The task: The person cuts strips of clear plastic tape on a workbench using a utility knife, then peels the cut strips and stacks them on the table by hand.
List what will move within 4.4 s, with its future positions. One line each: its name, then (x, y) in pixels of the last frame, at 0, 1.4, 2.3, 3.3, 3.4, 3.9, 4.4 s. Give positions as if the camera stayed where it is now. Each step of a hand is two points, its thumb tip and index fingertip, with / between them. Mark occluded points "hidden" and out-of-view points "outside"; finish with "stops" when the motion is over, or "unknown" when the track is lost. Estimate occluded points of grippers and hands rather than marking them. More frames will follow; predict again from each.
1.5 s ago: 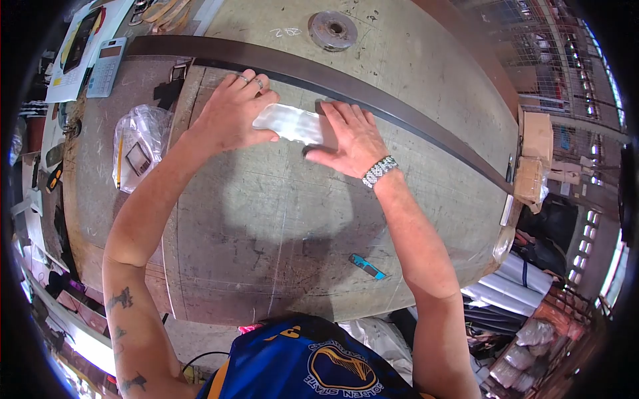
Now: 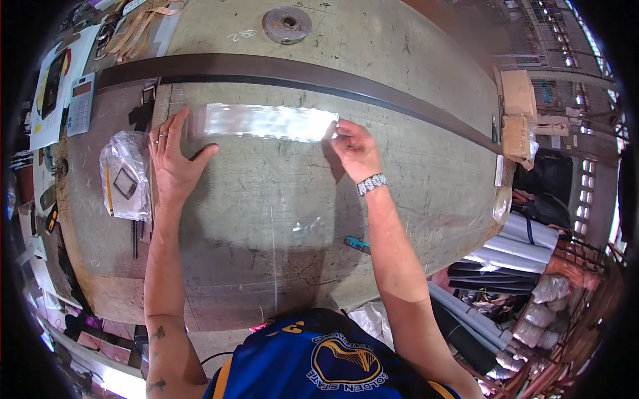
long clear plastic tape: (324, 228) (324, 228) (324, 228) (427, 210) (426, 205) (451, 244) (474, 232)
left hand: (211, 150)/(186, 109) (174, 137)/(174, 118) outside (426, 235)/(439, 218) (422, 233)/(429, 220) (461, 280)/(461, 280) (438, 275)/(434, 279)
right hand: (332, 143)/(336, 124) (342, 138)/(346, 121) (353, 269)/(366, 250) (392, 283)/(393, 274) (411, 274)/(407, 271) (502, 240)/(499, 231) (533, 244)/(532, 239)

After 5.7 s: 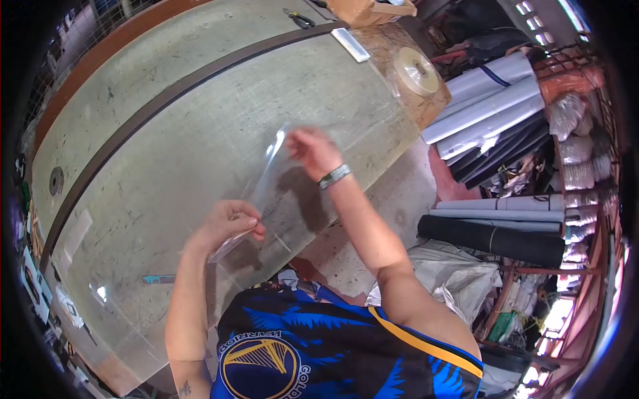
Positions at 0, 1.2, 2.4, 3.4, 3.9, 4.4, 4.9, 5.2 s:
teal utility knife: (160, 279) (160, 279) (160, 279) (160, 279) (160, 279) (160, 279) (178, 278) (159, 306)
long clear plastic tape: (265, 170) (166, 264) (119, 301) (121, 296) (159, 259) (178, 245) (158, 256) (133, 283)
left hand: (255, 220)/(257, 217) (120, 283)/(121, 289) (97, 330)/(95, 334) stops
right hand: (297, 131)/(292, 132) (154, 256)/(141, 226) (152, 257)/(155, 254) (157, 250)/(162, 243) (207, 207)/(212, 200) (161, 277)/(161, 267) (185, 279)/(182, 272) (146, 307)/(151, 302)

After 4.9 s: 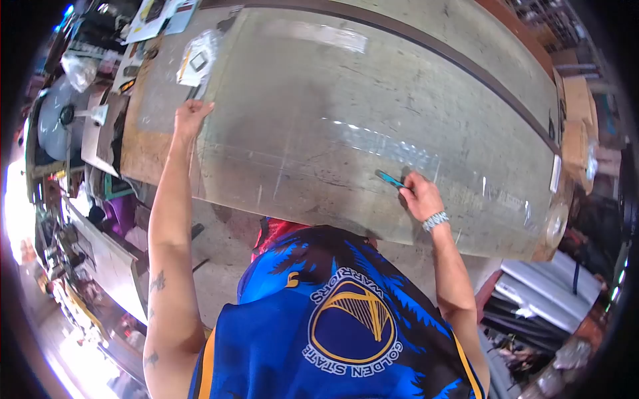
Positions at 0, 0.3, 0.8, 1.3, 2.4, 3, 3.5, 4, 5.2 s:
teal utility knife: (392, 181) (389, 189) (380, 199) (311, 155) (305, 147) (298, 150) (342, 181) (358, 188) (320, 151)
long clear plastic tape: (374, 143) (336, 132) (281, 123) (298, 123) (320, 124) (365, 143) (398, 141) stops
left hand: (213, 105)/(204, 106) (214, 105)/(205, 108) (212, 105)/(199, 107) (214, 104)/(205, 107) (267, 105)/(276, 95) (285, 110)/(302, 112) (280, 110)/(302, 116) (282, 125)/(303, 118) unknown
right hand: (403, 190)/(409, 184) (375, 175)/(375, 175) (368, 177)/(363, 185) (296, 128)/(298, 129) (293, 121)/(297, 119) (287, 129)/(291, 129) (329, 166)/(331, 153) (349, 170)/(347, 162) (300, 131)/(305, 131)

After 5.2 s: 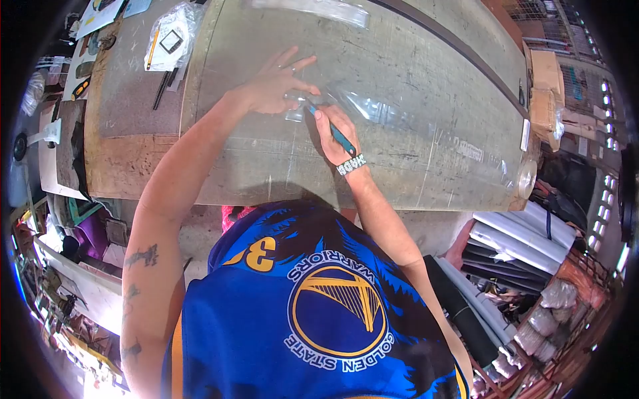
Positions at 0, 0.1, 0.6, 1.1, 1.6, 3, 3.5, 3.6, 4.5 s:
teal utility knife: (333, 132) (333, 132) (332, 127) (404, 152) (384, 136) (383, 126) (383, 126) (385, 131) (393, 152)
long clear plastic tape: (371, 110) (371, 110) (371, 110) (371, 110) (371, 110) (371, 110) (371, 110) (371, 110) (344, 106)
cut clear plastic strip: (269, 108) (269, 108) (269, 110) (271, 116) (290, 147) (307, 4) (309, 5) (309, 5) hidden
right hand: (319, 113)/(318, 112) (320, 113)/(318, 110) (314, 109)/(317, 108) (394, 138)/(398, 145) (376, 151)/(391, 129) (359, 16)/(369, 22) (395, 122)/(399, 115) (389, 142)/(395, 129) (385, 158)/(387, 146)

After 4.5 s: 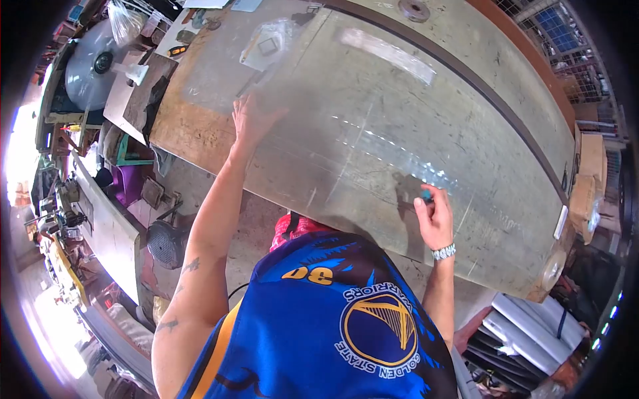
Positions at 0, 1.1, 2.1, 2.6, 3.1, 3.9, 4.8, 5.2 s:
teal utility knife: (426, 196) (413, 220) (368, 169) (365, 168) (366, 167) (384, 204) (418, 201) (418, 201)
long clear plastic tape: (399, 157) (377, 153) (381, 155) (380, 155) (398, 164) (430, 172) stops
cut clear plastic strip: hidden hidden hidden hidden hidden (331, 129) (364, 177) (385, 110)
left hand: (284, 111)/(260, 93) (279, 108)/(263, 95) (279, 107)/(265, 98) (277, 105)/(263, 92) (352, 127)/(369, 132) (345, 123)/(369, 133) (368, 187)/(364, 179) (354, 104)/(348, 100)
right hand: (418, 200)/(423, 191) (411, 200)/(403, 206) (364, 140)/(367, 140) (363, 140)/(365, 139) (363, 138)/(365, 137) (366, 190)/(371, 182) (385, 182)/(390, 174) (425, 125)/(426, 128)

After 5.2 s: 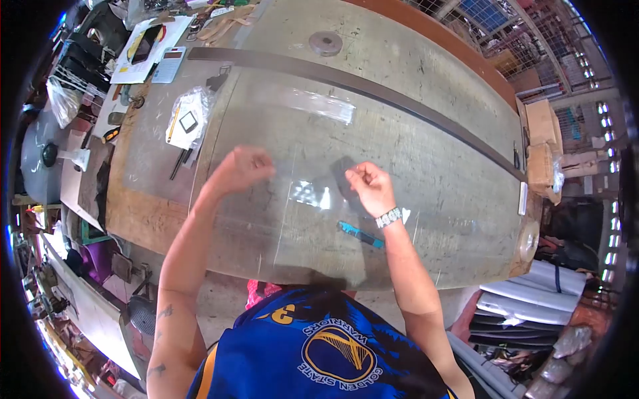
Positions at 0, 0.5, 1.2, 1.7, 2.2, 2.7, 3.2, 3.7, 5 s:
teal utility knife: (359, 234) (359, 234) (359, 234) (353, 231) (353, 231) (376, 252) (377, 257) (362, 245) (357, 257)
long clear plastic tape: (354, 204) (354, 204) (354, 204) (354, 204) (374, 201) (338, 197) (311, 193) (316, 193) (304, 196)
cut clear plastic strip: (305, 170) (302, 101) (307, 102) hidden hidden hidden hidden hidden hidden
left hand: (273, 172)/(267, 168) (269, 93)/(261, 84) (265, 89)/(257, 73) (289, 184)/(271, 158) (251, 190)/(212, 171) (210, 187)/(192, 176) stops
right hand: (348, 172)/(350, 174) (347, 110)/(352, 116) (358, 128)/(361, 121) (365, 245)/(372, 233) (367, 245)/(371, 242) (361, 241)/(354, 240) (362, 241)/(357, 239) (352, 228)/(344, 220) (344, 240)/(337, 228)

